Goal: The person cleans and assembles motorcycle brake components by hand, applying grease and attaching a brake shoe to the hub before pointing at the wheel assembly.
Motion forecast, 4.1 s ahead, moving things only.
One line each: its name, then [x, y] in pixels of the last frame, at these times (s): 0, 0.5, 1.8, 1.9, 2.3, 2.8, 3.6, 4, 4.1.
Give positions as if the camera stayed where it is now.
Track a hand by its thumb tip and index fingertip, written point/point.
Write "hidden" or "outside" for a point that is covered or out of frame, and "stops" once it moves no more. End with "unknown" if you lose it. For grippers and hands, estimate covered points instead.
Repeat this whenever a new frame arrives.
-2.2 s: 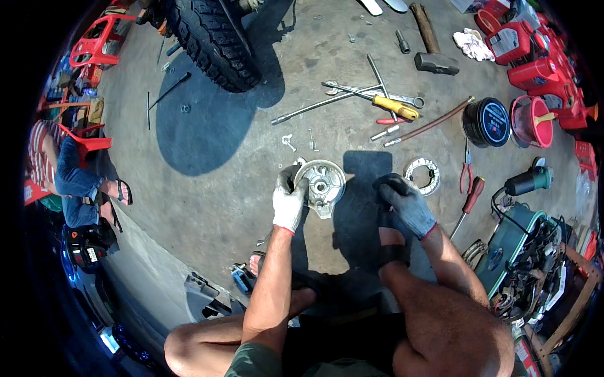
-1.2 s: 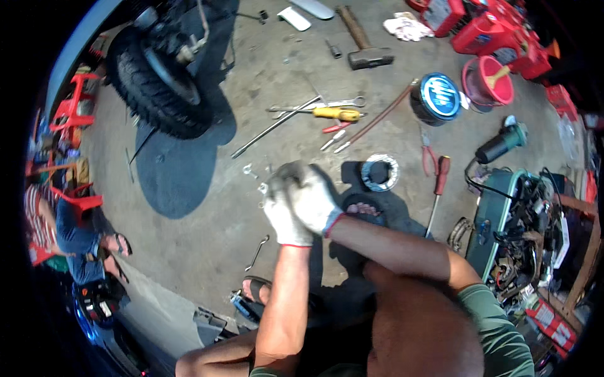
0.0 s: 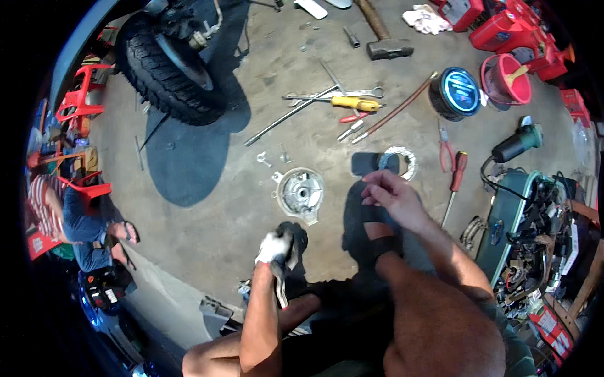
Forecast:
round metal brake backing plate: [301, 192] [301, 192] [301, 192] [301, 192] [301, 192] [301, 192] [296, 193] [312, 188] [317, 189]
blue grease tub lid: [461, 90] [461, 90] [447, 97] [459, 93] [476, 114] [466, 125] stops
dirty white work glove: [287, 259] [311, 264] [305, 265] stops
left hand: [286, 230]/[286, 231] [321, 239]/[325, 240] [444, 144]/[430, 110] [441, 144]/[427, 109] [402, 163]/[404, 143] [253, 192]/[248, 186] [289, 199]/[284, 193] [314, 193]/[307, 181] [318, 194]/[312, 183]
right hand: [371, 188]/[365, 181] [440, 103]/[458, 68] [444, 112]/[446, 71] [454, 101]/[453, 67] [495, 108]/[477, 103] [477, 114]/[476, 99] [454, 105]/[451, 98] [371, 176]/[358, 167] [372, 179]/[357, 170]

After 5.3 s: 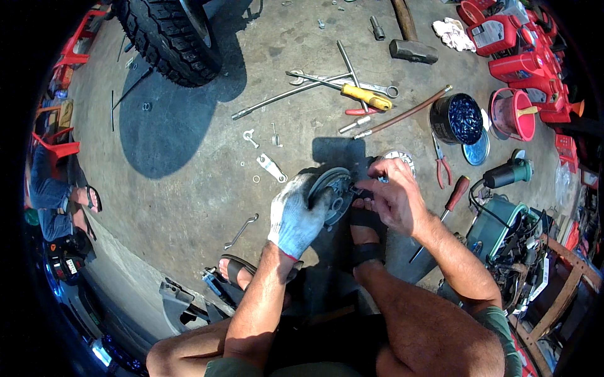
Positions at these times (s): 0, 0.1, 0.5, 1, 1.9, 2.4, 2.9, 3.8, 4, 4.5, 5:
round metal brake backing plate: [331, 195] [331, 195] [331, 196] [331, 195] [334, 190] [336, 186] [335, 185] [340, 185] [337, 186] [328, 185] [327, 180]
left hand: [324, 193]/[322, 175] [324, 193]/[321, 176] [322, 194]/[320, 176] [324, 194]/[321, 177] [325, 192]/[320, 175] [327, 195]/[320, 177] [324, 194]/[317, 177] [324, 195]/[320, 180] [325, 195]/[321, 180] [308, 186]/[308, 183] [307, 182]/[306, 178]
right hand: [380, 201]/[363, 188] [380, 202]/[363, 190] [381, 199]/[363, 187] [380, 193]/[363, 184] [373, 200]/[360, 186] [381, 189]/[366, 178] [383, 189]/[364, 183] [378, 195]/[368, 178] [379, 195]/[367, 177] [471, 136]/[468, 118] [471, 132]/[471, 114]

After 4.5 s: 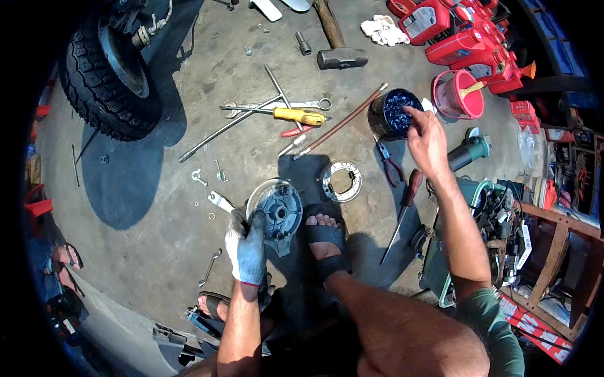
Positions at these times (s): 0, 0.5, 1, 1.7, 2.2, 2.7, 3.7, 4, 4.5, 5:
round metal brake backing plate: [276, 210] [274, 205] [283, 210] [283, 218] [280, 205] [286, 208] [278, 187] [287, 187] [296, 191] [288, 192]
left hand: [258, 215]/[257, 211] [256, 211]/[255, 207] [277, 211]/[272, 208] [278, 208]/[273, 209] [271, 208]/[270, 205] [276, 208]/[275, 202] [291, 208]/[266, 205] [290, 212]/[268, 202] [295, 206]/[281, 199] [287, 198]/[282, 196]
right hand: [413, 130]/[407, 112] [415, 125]/[412, 106] [323, 229]/[307, 220] [330, 250]/[309, 239] [325, 236]/[309, 224] [321, 232]/[305, 218] [338, 222]/[311, 204] [333, 216]/[315, 213] [320, 235]/[310, 217] [325, 243]/[308, 210]

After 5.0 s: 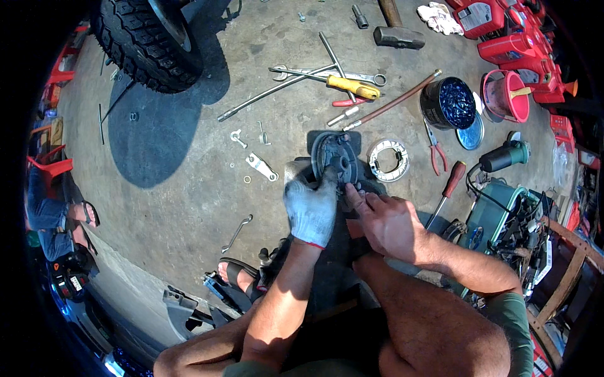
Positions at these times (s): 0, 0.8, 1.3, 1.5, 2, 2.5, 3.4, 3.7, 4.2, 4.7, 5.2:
round metal brake backing plate: [335, 163] [333, 160] [326, 155] [338, 166] [344, 176] [344, 175] [350, 194] [348, 189] [305, 181] stops
left hand: [333, 169]/[327, 166] [320, 165]/[317, 167] [327, 173]/[314, 172] [323, 179]/[317, 170] [326, 184]/[325, 173] [329, 184]/[326, 173] [342, 176]/[338, 169] [337, 186]/[330, 180] [289, 185]/[284, 177] [288, 182]/[280, 174] [288, 180]/[283, 166]
right hand: [366, 221]/[354, 184] [372, 198]/[358, 171] [376, 197]/[358, 177] [387, 183]/[377, 161] [362, 182]/[356, 148] [371, 178]/[362, 153] [386, 196]/[371, 171] [377, 184]/[367, 168] [376, 176]/[366, 159] [395, 160]/[384, 146] [403, 148]/[398, 135]

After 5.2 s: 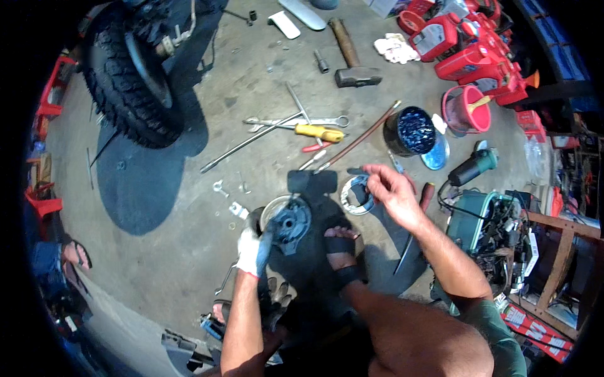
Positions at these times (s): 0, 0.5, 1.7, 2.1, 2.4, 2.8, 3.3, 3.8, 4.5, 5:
ring-shaped brake shoe pair: [359, 194] [359, 194] [359, 194] [359, 194] [360, 194] [363, 192] [328, 233] [324, 234] [304, 275] [284, 253]
left hand: [270, 223]/[265, 211] [261, 222]/[258, 209] [324, 173]/[322, 165] [334, 187]/[331, 180] [321, 233]/[318, 221] [336, 219]/[333, 212] [312, 233]/[321, 217] [311, 247]/[307, 225] [293, 281]/[291, 264] [275, 257]/[268, 252]
right hand: [371, 183]/[366, 171] [410, 65]/[419, 66] [404, 54]/[413, 46] [388, 170]/[393, 162] [370, 193]/[378, 180] [375, 203]/[377, 181] [357, 227]/[351, 203] [341, 228]/[332, 216] [315, 269]/[308, 263] [293, 258]/[293, 242]

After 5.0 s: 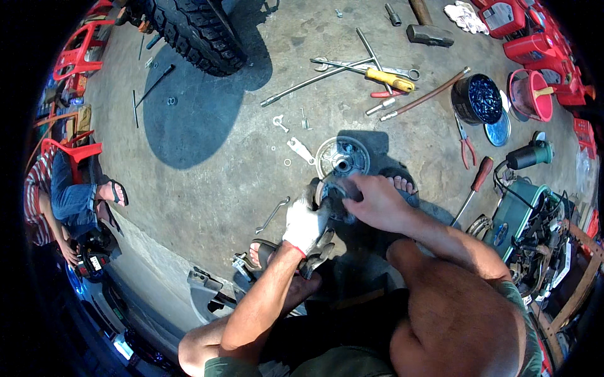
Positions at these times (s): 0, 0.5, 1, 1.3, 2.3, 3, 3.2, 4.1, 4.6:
ring-shaped brake shoe pair: [338, 196] [331, 169] [332, 167] [334, 166] [339, 164] [343, 166] [346, 166] [368, 184] [367, 186]
left hand: [327, 199]/[320, 193] [320, 167]/[311, 157] [324, 161]/[316, 149] [325, 160]/[318, 148] [331, 159]/[318, 146] [334, 158]/[324, 146] [339, 158]/[330, 147] [359, 178]/[343, 159] [358, 181]/[348, 161]
right hand: [347, 201]/[349, 186] [340, 172]/[344, 162] [334, 178]/[342, 171] [335, 177]/[343, 170] [340, 175]/[347, 167] [350, 168]/[353, 160] [354, 168]/[356, 161] [376, 197]/[382, 186] [375, 199]/[383, 190]

